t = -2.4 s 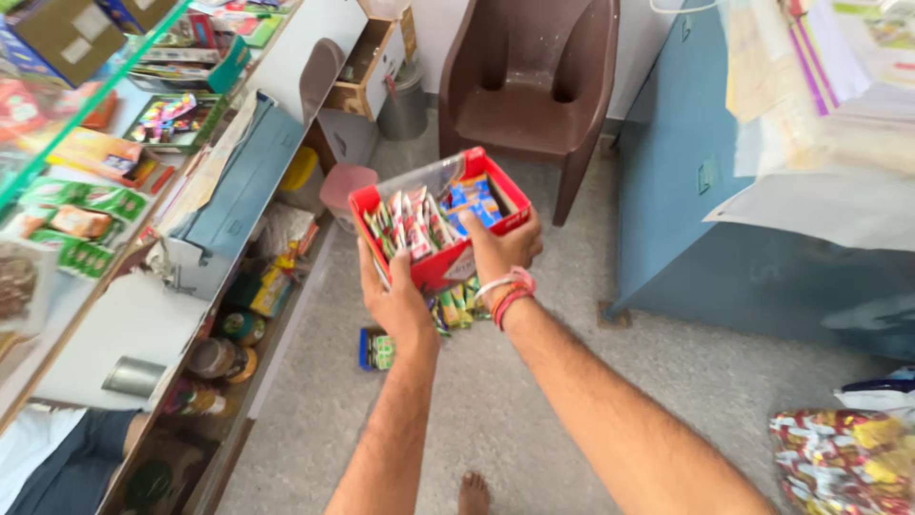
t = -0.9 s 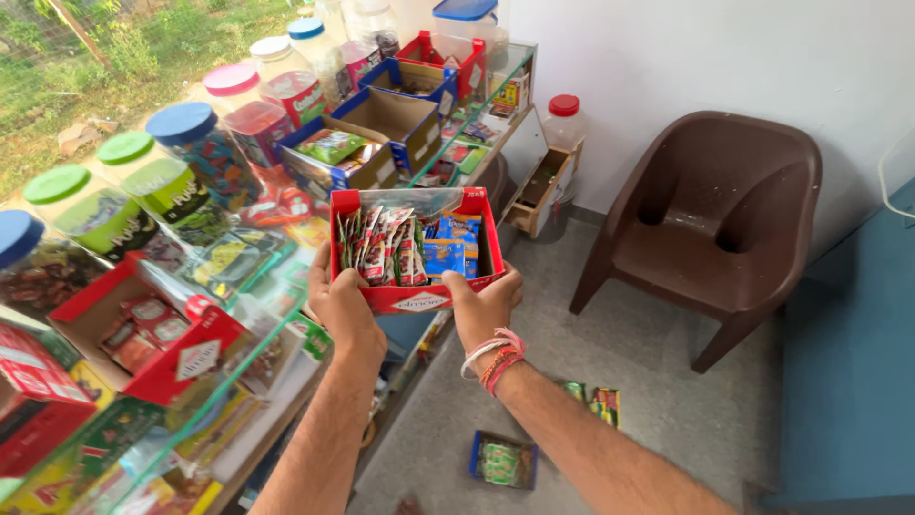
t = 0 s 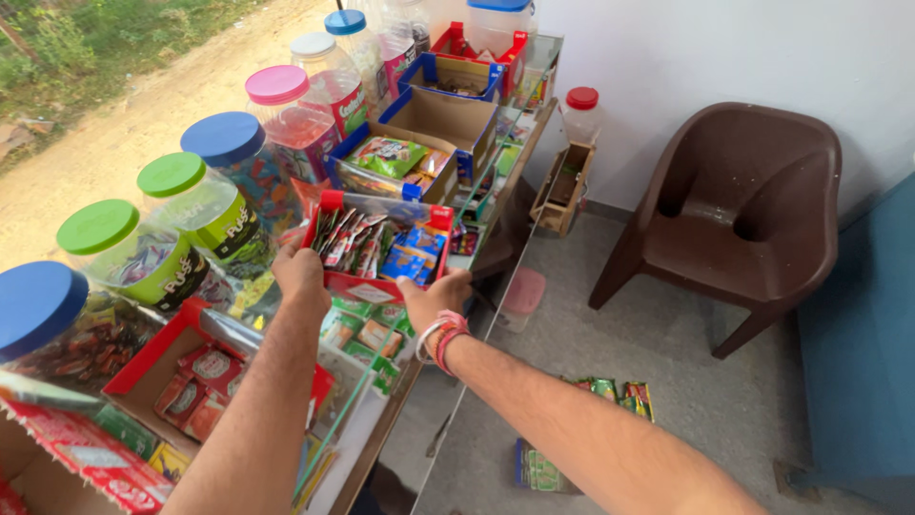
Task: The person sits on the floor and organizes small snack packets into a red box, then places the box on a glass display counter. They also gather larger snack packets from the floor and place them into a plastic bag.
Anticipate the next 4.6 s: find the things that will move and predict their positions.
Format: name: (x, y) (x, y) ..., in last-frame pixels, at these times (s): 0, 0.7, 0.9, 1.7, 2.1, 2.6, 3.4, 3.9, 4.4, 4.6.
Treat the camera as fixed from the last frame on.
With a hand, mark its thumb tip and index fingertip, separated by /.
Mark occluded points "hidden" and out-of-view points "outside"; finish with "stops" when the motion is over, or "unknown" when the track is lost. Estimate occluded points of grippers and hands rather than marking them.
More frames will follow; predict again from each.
red box of snack sachets: (379, 248) (353, 226) (356, 222) (370, 251) stops
blue box of green sachets: (543, 468) (543, 468) (543, 468) (543, 468) (543, 468) (543, 468) (561, 467) (563, 450) (602, 374) (633, 344)
left hand: (314, 255)/(313, 230) (328, 238)/(307, 244) (329, 238)/(314, 242) (519, 289)/(508, 284) (672, 329)/(670, 320) (649, 428)/(640, 411) (552, 473)/(541, 460) (552, 457)/(536, 448) (587, 382)/(570, 367) (613, 357)/(596, 339)
right hand: (402, 278)/(449, 271) (381, 262)/(421, 235) (381, 263)/(420, 237) (527, 283)/(550, 248) (686, 331)/(679, 307) (656, 429)/(656, 407) (578, 482)/(588, 461) (582, 462)/(585, 461) (629, 387)/(646, 380) (664, 359)/(684, 351)

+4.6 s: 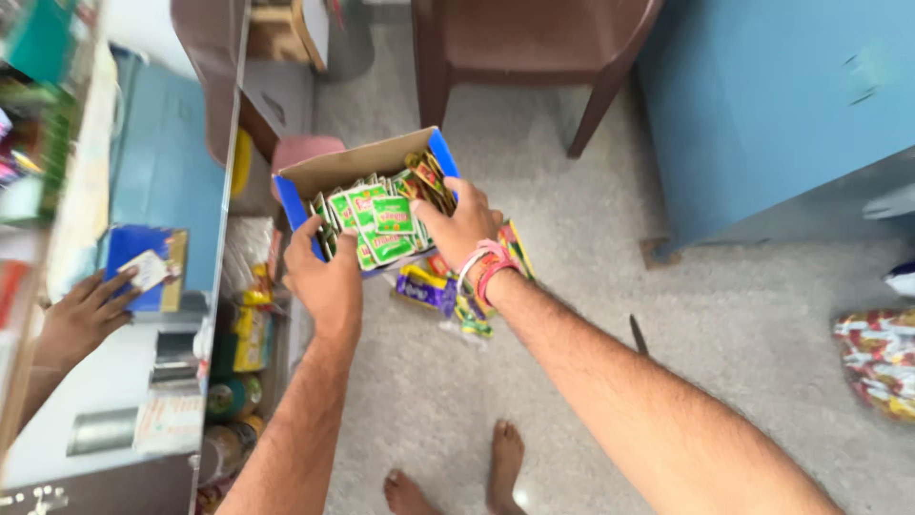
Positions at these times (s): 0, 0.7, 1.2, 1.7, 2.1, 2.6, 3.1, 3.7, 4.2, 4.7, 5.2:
blue box of green sachets: (372, 203) outside hidden hidden hidden outside outside outside hidden outside outside
left hand: (347, 236)/(315, 221) outside unknown
right hand: (419, 208)/(453, 182) outside unknown

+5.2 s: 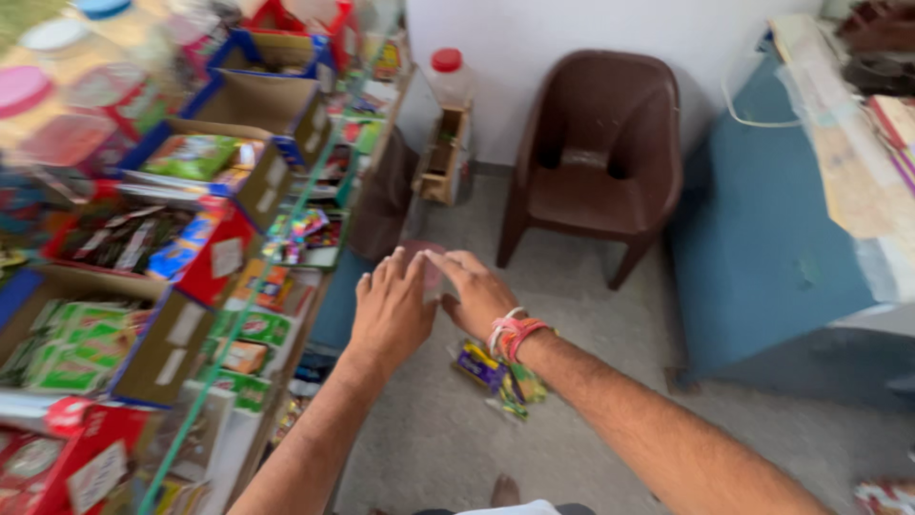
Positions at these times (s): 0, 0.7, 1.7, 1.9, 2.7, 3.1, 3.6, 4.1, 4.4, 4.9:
bunch of green snack packets: (526, 382) (526, 382) (526, 382) (547, 346) (554, 355) (557, 352) (549, 348) (546, 338) (540, 319) (522, 278)
small green and orange carton: hidden hidden (527, 374) (526, 381) (534, 405) (534, 405) (534, 405) (534, 405) hidden hidden
left hand: (435, 301)/(418, 252) (520, 343)/(529, 307) (532, 369)/(518, 355) (529, 375)/(517, 361) (540, 369)/(519, 362) (548, 363)/(537, 358) (541, 351)/(546, 354) (535, 342)/(541, 344) (514, 335)/(519, 336) (503, 289)/(498, 283)
right hand: (445, 300)/(431, 253) (541, 336)/(541, 303) (538, 370)/(541, 353) (541, 373)/(538, 359) (552, 375)/(574, 352) (555, 367)/(559, 353) (541, 356)/(543, 360) (542, 345)/(543, 345) (542, 327)/(541, 323) (512, 305)/(509, 291)

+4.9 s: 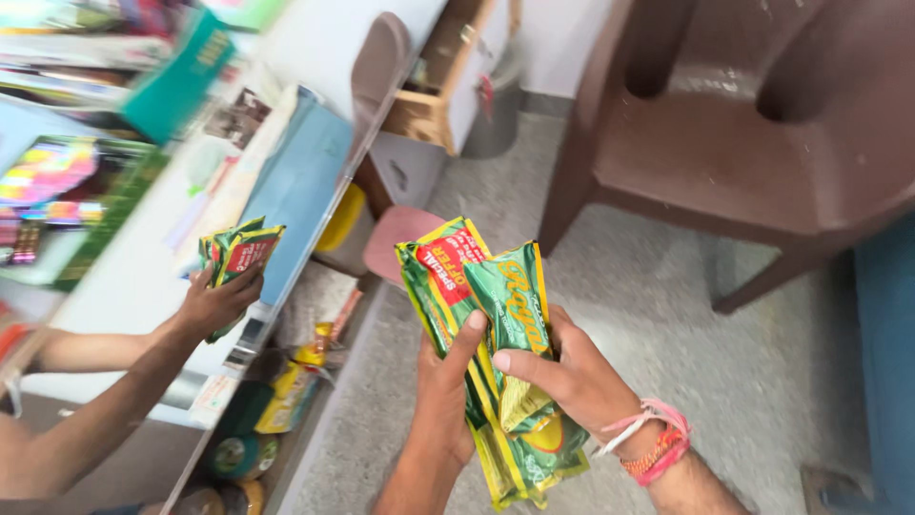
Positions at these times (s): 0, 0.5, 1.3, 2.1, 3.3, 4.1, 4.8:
bunch of green snack packets: (489, 358) (254, 341) (34, 239) (36, 155) (62, 139) (101, 150) outside
left hand: (477, 312)/(476, 287) (207, 317)/(205, 284) outside (3, 172)/outside (84, 153)/outside (86, 154)/outside (96, 167)/outside
right hand: (500, 356)/(504, 308) (304, 345)/(304, 308) (18, 217)/(84, 189) (42, 147)/(88, 134) (120, 51)/(112, 23) (186, 66)/(189, 64) (70, 65)/(31, 26)

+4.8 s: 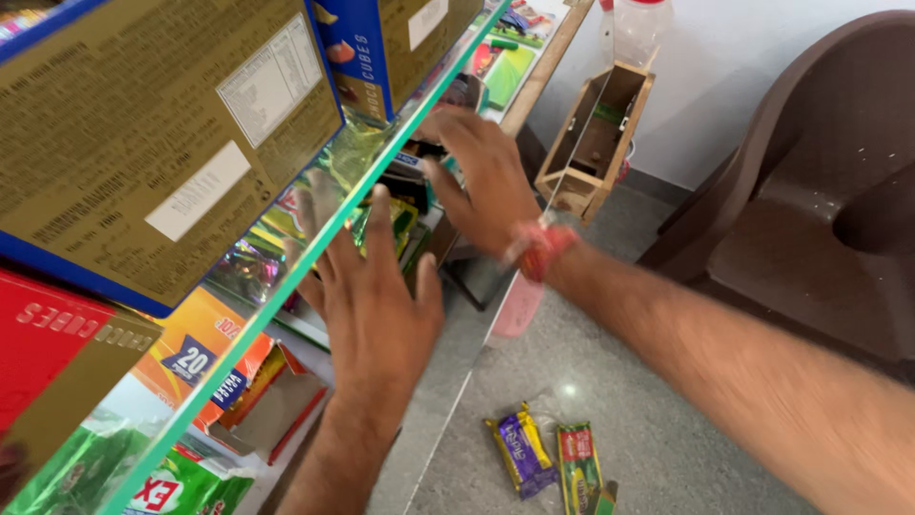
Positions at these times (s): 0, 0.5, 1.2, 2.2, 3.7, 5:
torn green special-offer packet: (578, 465) (578, 465) (578, 465) (578, 465) outside outside
small green and orange carton: (606, 499) (606, 499) (606, 499) outside outside outside
left hand: (430, 265)/(376, 196) (606, 448)/(596, 318) outside outside outside outside
right hand: (436, 169)/(428, 134) (599, 380)/(582, 297) outside outside outside outside

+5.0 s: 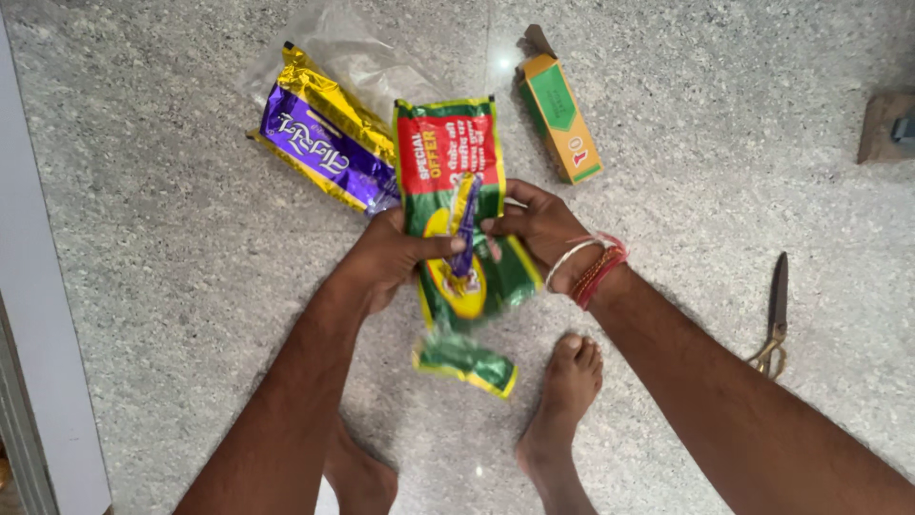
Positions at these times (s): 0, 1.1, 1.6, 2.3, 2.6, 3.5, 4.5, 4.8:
torn green special-offer packet: (457, 215) (390, 208) (324, 232) (308, 201) (173, 192) (320, 101) (388, 215) (397, 180)
purple and gold packet: (329, 132) (329, 132) (329, 132) (329, 132) (329, 132) (420, 142) (467, 175) (457, 181)
purple and gold wrapper strip: (463, 226) (431, 188) (508, 236) (439, 191) (438, 193) (441, 198) hidden hidden
left hand: (459, 250)/(462, 225) (392, 203)/(390, 190) (254, 211)/(273, 203) (236, 190)/(255, 181) (215, 222)/(201, 188) (371, 196)/(350, 180) (358, 184)/(284, 119) (392, 202)/(329, 163)
right hand: (483, 224)/(475, 199) (437, 225)/(451, 222) (542, 251)/(535, 247) (473, 204)/(469, 200) (478, 211)/(467, 202) (450, 217)/(457, 172) (447, 202)/(439, 195) (443, 198)/(419, 183)

